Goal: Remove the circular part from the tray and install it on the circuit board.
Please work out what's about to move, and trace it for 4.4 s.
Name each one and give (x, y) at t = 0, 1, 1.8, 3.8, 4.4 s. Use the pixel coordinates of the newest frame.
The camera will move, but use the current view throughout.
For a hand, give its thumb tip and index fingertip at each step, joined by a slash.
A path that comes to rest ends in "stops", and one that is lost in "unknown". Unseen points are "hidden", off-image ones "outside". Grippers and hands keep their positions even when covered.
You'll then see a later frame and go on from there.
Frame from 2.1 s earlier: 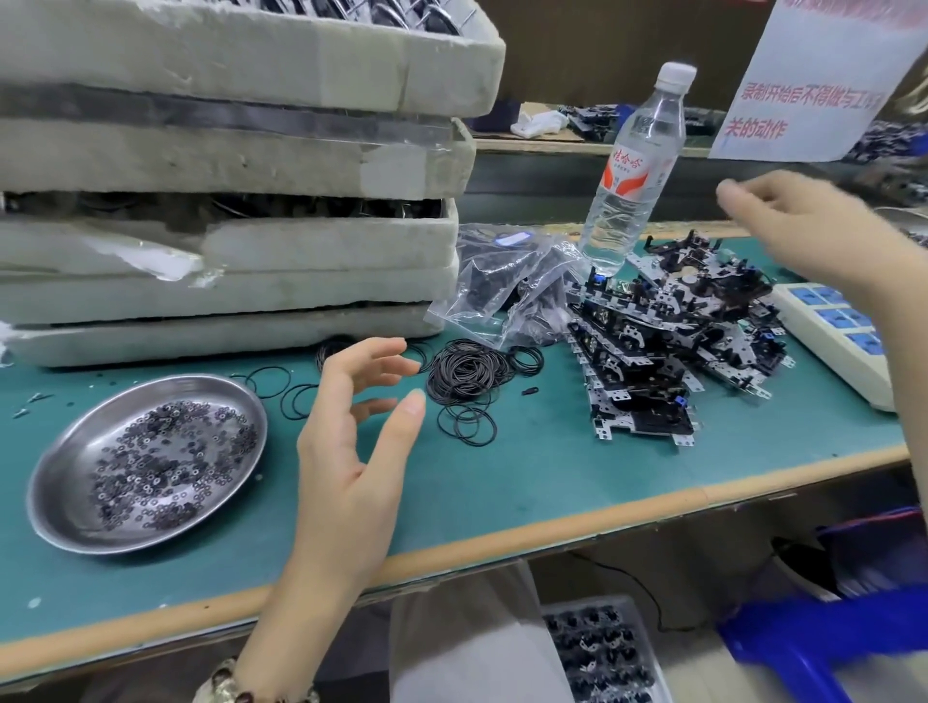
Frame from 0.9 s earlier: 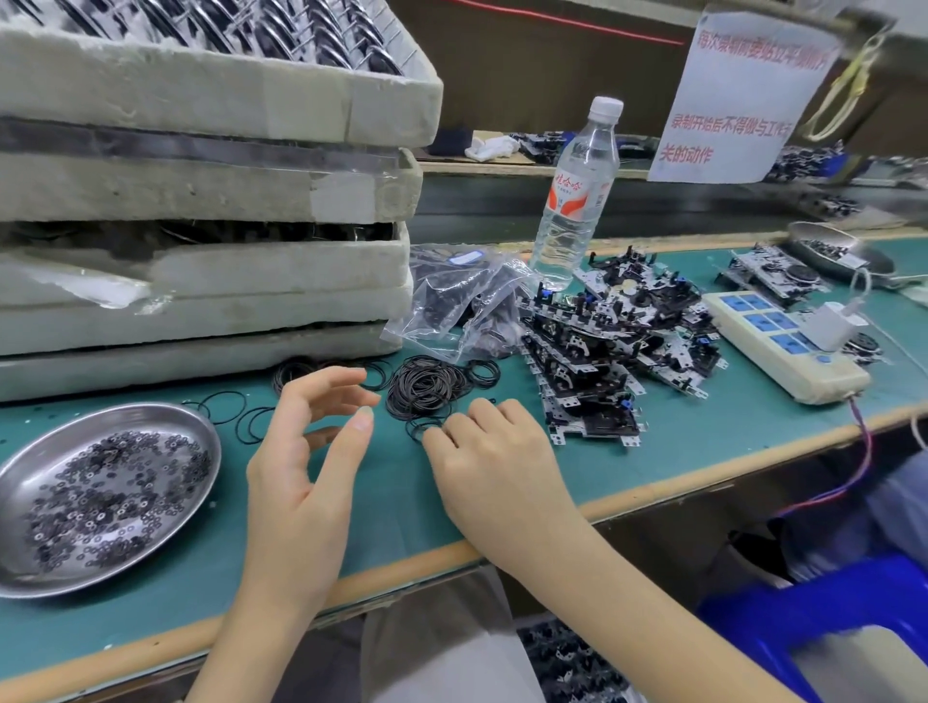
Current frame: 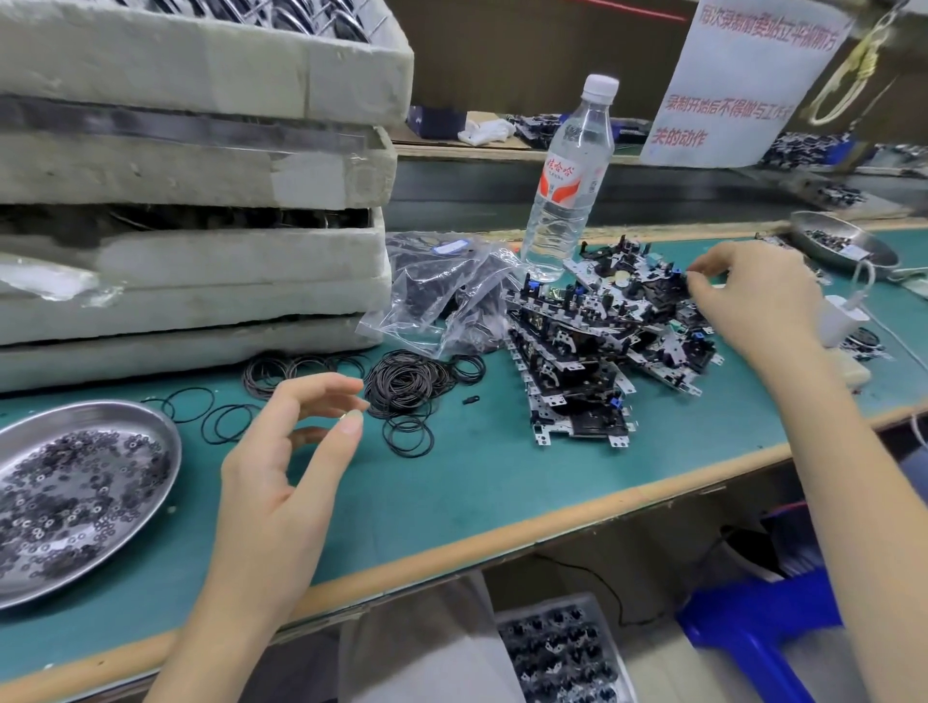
black rubber belt ring: hidden hidden (561, 264) hidden (201, 465)
left hand: (348, 418)/(364, 391) (352, 417)/(368, 392) (334, 406)/(345, 377) outside outside
right hand: (694, 269)/(690, 267) (701, 267)/(698, 271) (593, 253)/(588, 268) unknown

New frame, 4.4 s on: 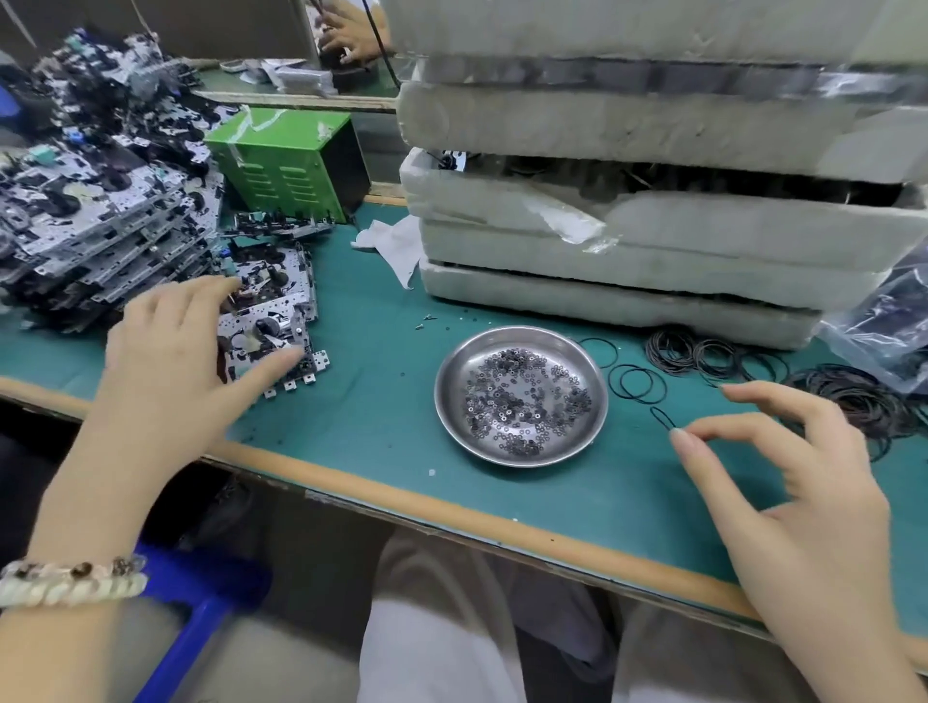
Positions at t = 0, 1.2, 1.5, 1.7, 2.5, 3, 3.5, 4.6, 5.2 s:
black rubber belt ring: (663, 420) (729, 409) (779, 420) (813, 428) outside outside outside hidden outside
metal and black cassette mechanism board: (254, 348) (532, 364) (670, 373) (833, 407) (733, 458) (667, 443) (667, 452) (701, 478) (701, 478)
right hand: (677, 433)/(684, 441) (753, 427)/(751, 429) outside outside outside outside outside (890, 426)/(905, 419) outside

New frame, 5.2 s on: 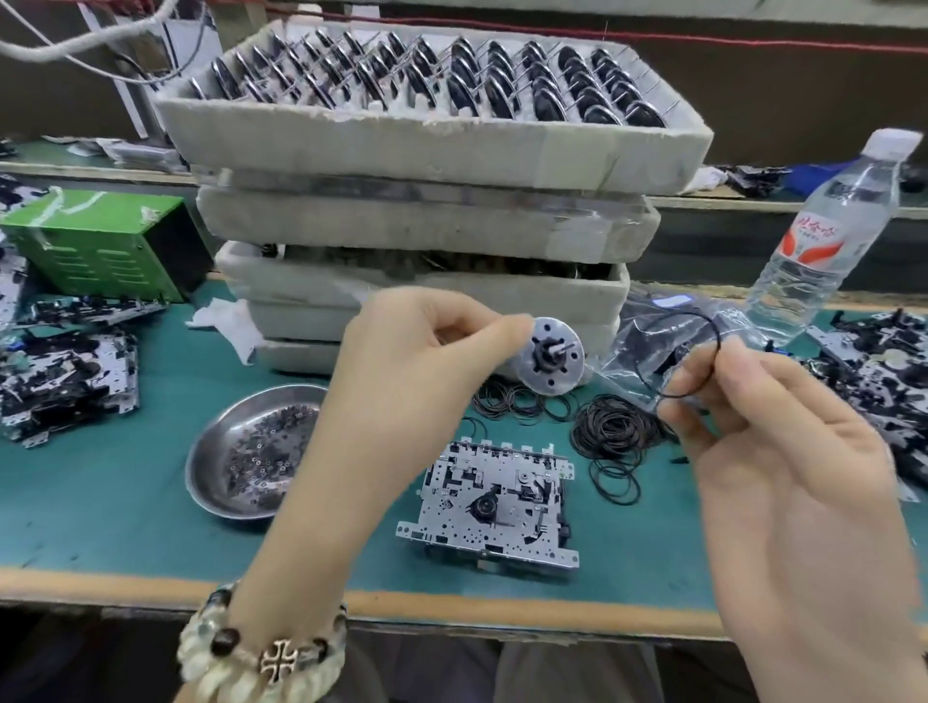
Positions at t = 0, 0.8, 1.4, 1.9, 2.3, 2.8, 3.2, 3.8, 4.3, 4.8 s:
black rubber belt ring: (677, 354) (540, 390) (537, 402) (540, 478) (527, 450) (527, 441) (528, 446) hidden hidden hidden
round metal flywheel: (548, 355) (520, 396) (514, 405) (514, 474) (522, 450) (522, 441) (524, 444) (527, 459) (527, 468) (512, 460)
left hand: (536, 316)/(528, 354) (503, 367)/(479, 425) (493, 370)/(490, 422) (468, 437)/(466, 447) (508, 423)/(488, 433) (494, 412)/(481, 426) (500, 414)/(486, 427) (523, 418)/(512, 426) (535, 462)/(519, 423) (533, 461)/(515, 429)
right hand: (749, 375)/(708, 375) (580, 373)/(587, 393) (581, 386)/(581, 409) (542, 453)/(535, 491) (538, 453)/(581, 446) (537, 442)/(585, 441) (539, 449)/(586, 447) (533, 470)/(587, 479) (510, 489)/(558, 511) (413, 539)/(472, 533)

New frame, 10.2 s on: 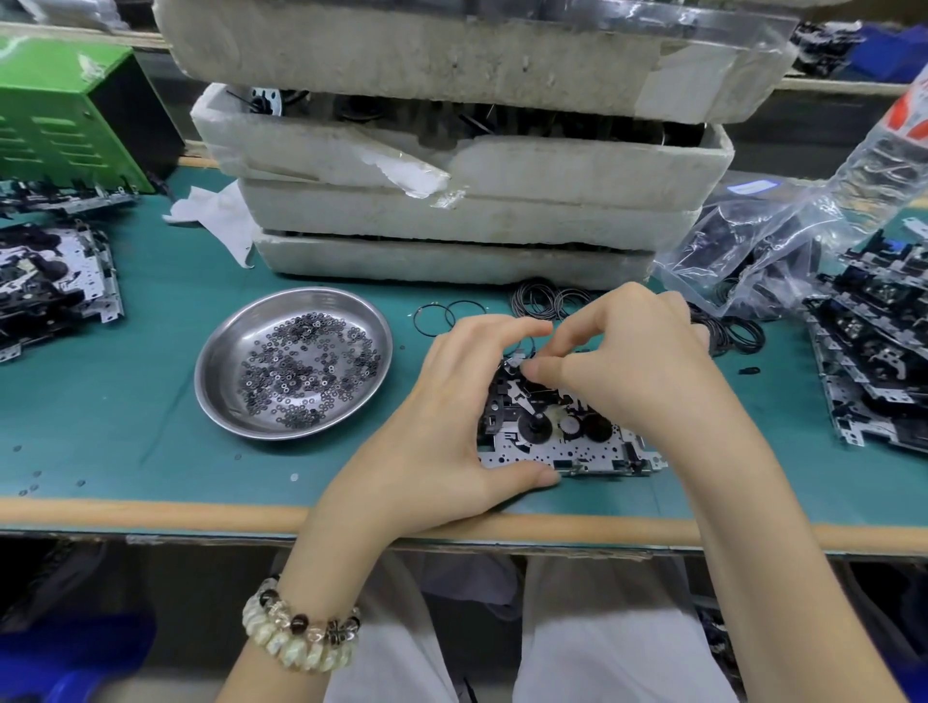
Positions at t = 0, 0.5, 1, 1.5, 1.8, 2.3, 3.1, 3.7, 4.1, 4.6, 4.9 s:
metal and black cassette mechanism board: (560, 420) (564, 420) (568, 425) (532, 424) (534, 424) (538, 427) (558, 424) outside outside outside outside
left hand: (559, 475)/(553, 330) (559, 474)/(554, 330) (558, 475)/(550, 334) (559, 472)/(546, 331) (563, 487)/(558, 328) (552, 475)/(551, 322) (495, 400)/(523, 310) (556, 348)/(573, 273) (699, 386)/(694, 333) (687, 374)/(682, 331) (666, 358)/(668, 321)
right hand: (515, 356)/(530, 367) (507, 367)/(527, 366) (511, 373)/(534, 370) (535, 354)/(537, 348) (535, 359)/(538, 358) (533, 372)/(539, 372) (554, 506)/(527, 344) (843, 332)/outside outside outside (716, 344)/(736, 325)

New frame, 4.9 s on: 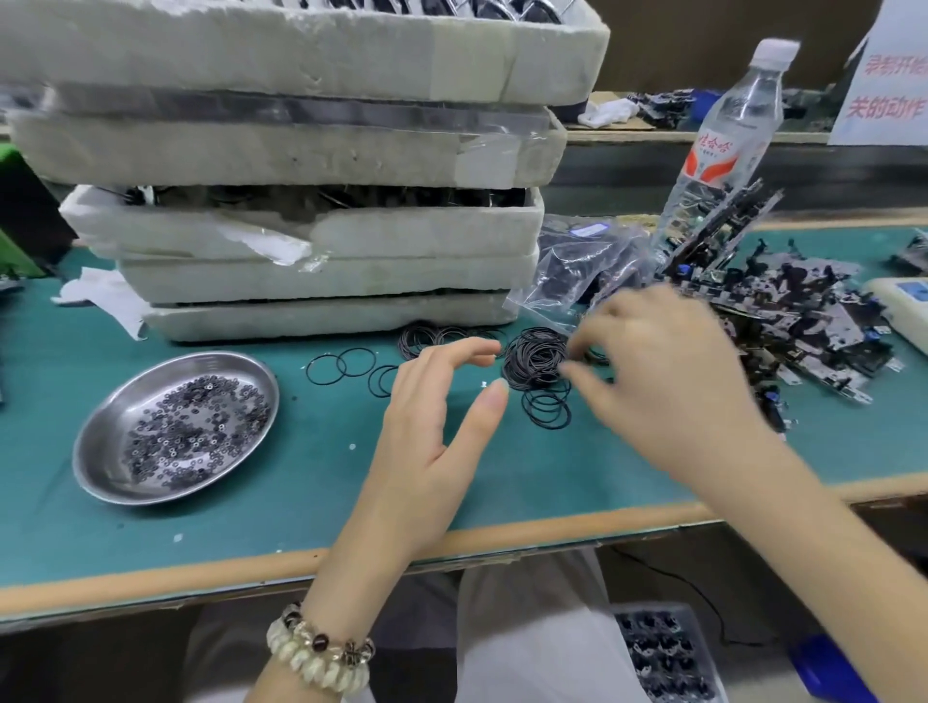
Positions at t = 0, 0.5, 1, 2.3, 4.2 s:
black rubber belt ring: hidden hidden (506, 380) (369, 427) (534, 406)
metal and black cassette mechanism board: outside outside outside outside (160, 399)
left hand: (496, 381)/(505, 350) (493, 381)/(502, 351) (361, 364)/(358, 340) outside (227, 292)/(234, 349)
right hand: (558, 363)/(576, 345) (580, 390)/(595, 393) (506, 369)/(505, 378) (386, 421)/(392, 436) (542, 353)/(542, 358)

